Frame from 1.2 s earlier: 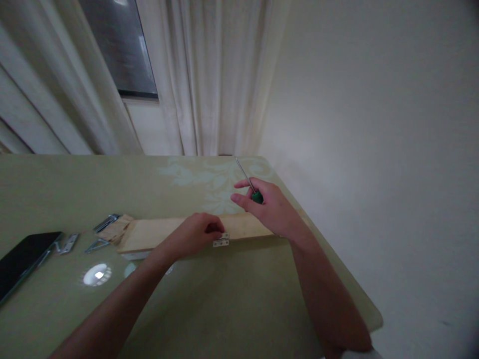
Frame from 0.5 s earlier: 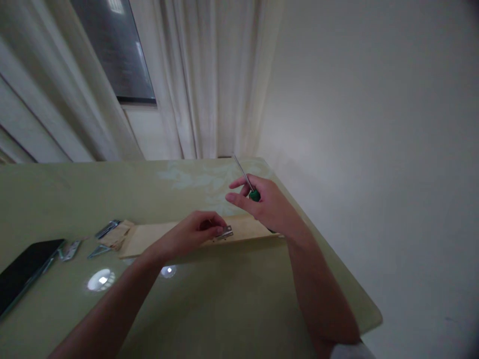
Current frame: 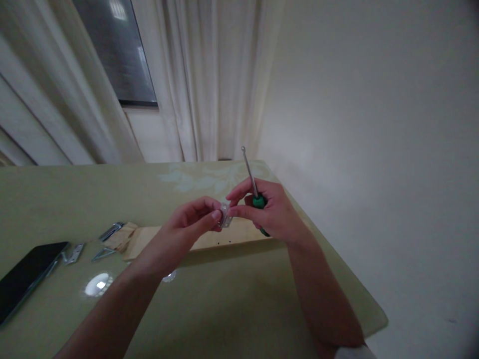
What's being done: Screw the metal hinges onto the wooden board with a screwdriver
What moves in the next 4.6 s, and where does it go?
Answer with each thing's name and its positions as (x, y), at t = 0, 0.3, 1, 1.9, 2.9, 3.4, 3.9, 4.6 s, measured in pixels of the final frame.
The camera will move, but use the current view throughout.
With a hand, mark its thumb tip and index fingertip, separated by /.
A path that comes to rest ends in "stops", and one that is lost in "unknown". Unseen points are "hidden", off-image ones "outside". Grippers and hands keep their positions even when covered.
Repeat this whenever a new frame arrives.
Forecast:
green-handled screwdriver: (257, 198) (257, 199) (263, 200) (262, 204) (268, 196) stops
small metal hinge: (225, 214) (222, 216) (221, 208) (222, 211) (224, 240) stops
left hand: (222, 213)/(222, 216) (221, 213)/(223, 215) (216, 214)/(216, 202) (216, 216)/(225, 206) (223, 235)/(223, 242) (224, 241)/(222, 243) (221, 246)/(223, 250) (220, 246)/(224, 246)
right hand: (225, 213)/(231, 200) (223, 211)/(230, 202) (224, 211)/(232, 196) (223, 223)/(226, 200) (236, 194)/(241, 197) (238, 193)/(245, 195) stops

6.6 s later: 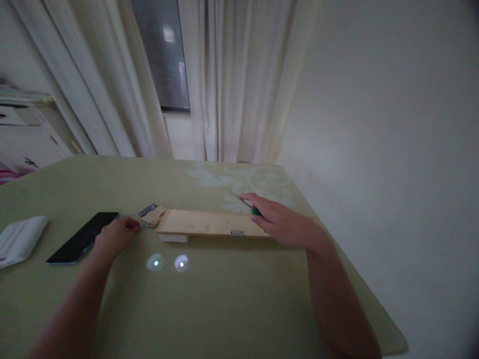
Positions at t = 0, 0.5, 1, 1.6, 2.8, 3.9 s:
green-handled screwdriver: (254, 210) (266, 196) (274, 205) (269, 203) (244, 197) (236, 201)
left hand: (139, 227)/(136, 230) (147, 207)/(146, 208) (233, 224)/(235, 226) (229, 230)/(234, 235) (232, 234)/(232, 231) (229, 235)/(227, 236)
right hand: (254, 214)/(239, 198) (262, 201)/(261, 200) (274, 204)/(268, 194) (269, 203)/(269, 192) (234, 199)/(237, 185) (237, 199)/(222, 182)

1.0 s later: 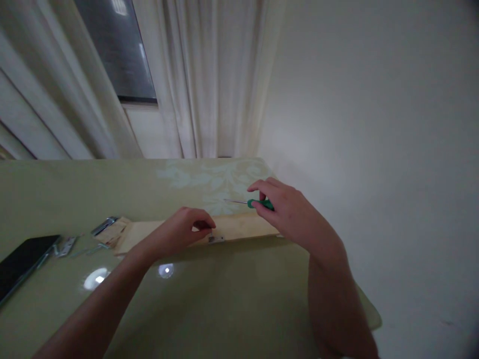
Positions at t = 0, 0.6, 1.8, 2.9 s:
green-handled screwdriver: (254, 204) (248, 204) (218, 200) (206, 209)
left hand: (212, 230)/(215, 232) (208, 236)/(214, 241) (212, 241)/(212, 237) (209, 243)/(206, 244)
right hand: (254, 203)/(247, 193) (249, 203)/(248, 191) (206, 205)/(209, 187) (208, 205)/(187, 187)

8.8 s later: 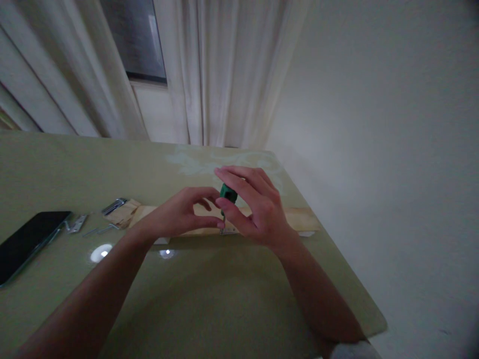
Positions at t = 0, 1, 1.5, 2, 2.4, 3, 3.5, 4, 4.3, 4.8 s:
left hand: (226, 223)/(223, 212) (233, 219)/(235, 191) (229, 210)/(229, 203) (231, 215)/(232, 208) (232, 223)/(237, 203) (232, 217)/(235, 207) (233, 223)/(232, 209) (232, 216)/(235, 210) (232, 216)/(234, 210) (234, 221)/(237, 206)
right hand: (224, 199)/(212, 176) (222, 199)/(212, 181) (219, 203)/(213, 171) (224, 202)/(206, 181) (222, 203)/(208, 187) (219, 208)/(205, 184) (226, 193)/(222, 178) (219, 208)/(203, 182) (222, 201)/(214, 180) (220, 203)/(212, 191)

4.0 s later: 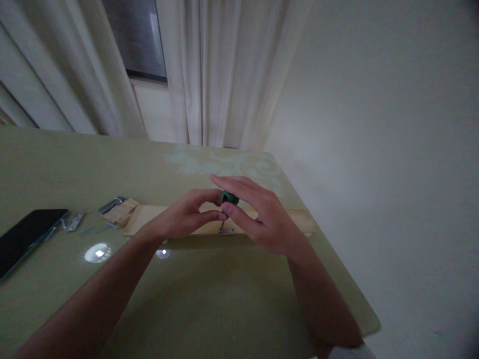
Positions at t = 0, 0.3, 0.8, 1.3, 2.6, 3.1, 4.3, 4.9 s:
green-handled screwdriver: (228, 204) (230, 201) (229, 207) (231, 200) (226, 208) (226, 209) (278, 189) (364, 174)
left hand: (231, 216)/(235, 210) (231, 216)/(233, 210) (233, 221)/(236, 206) (231, 213)/(230, 214) (225, 233)/(229, 229) (224, 236)/(226, 228) (106, 200)/(102, 201) (245, 189)/(244, 186)
right hand: (219, 208)/(204, 182) (222, 202)/(215, 181) (220, 204)/(212, 191) (221, 200)/(217, 181) (226, 207)/(213, 198) (225, 210)/(211, 196) (289, 178)/(296, 151) (424, 161)/(448, 134)

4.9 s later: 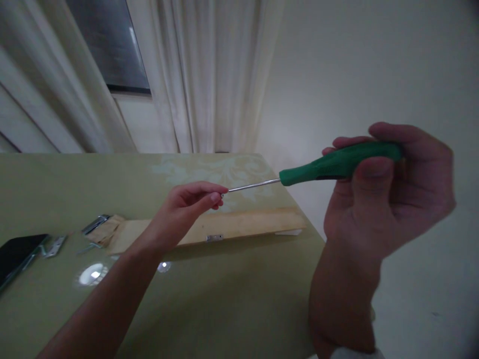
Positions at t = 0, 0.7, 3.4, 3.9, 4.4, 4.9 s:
green-handled screwdriver: (318, 170) (307, 166) (221, 207) (217, 205) (220, 208) (220, 216)
small metal screw: (223, 193) (218, 188) (221, 233) stops
left hand: (221, 194)/(222, 191) (220, 188)/(220, 185) (219, 240)/(221, 235) (220, 243)/(222, 236) unknown
right hand: (366, 152)/(376, 125) (353, 145)/(360, 121) (212, 201)/(207, 183) (216, 199)/(200, 174) (222, 202)/(200, 178) (215, 209)/(199, 190)

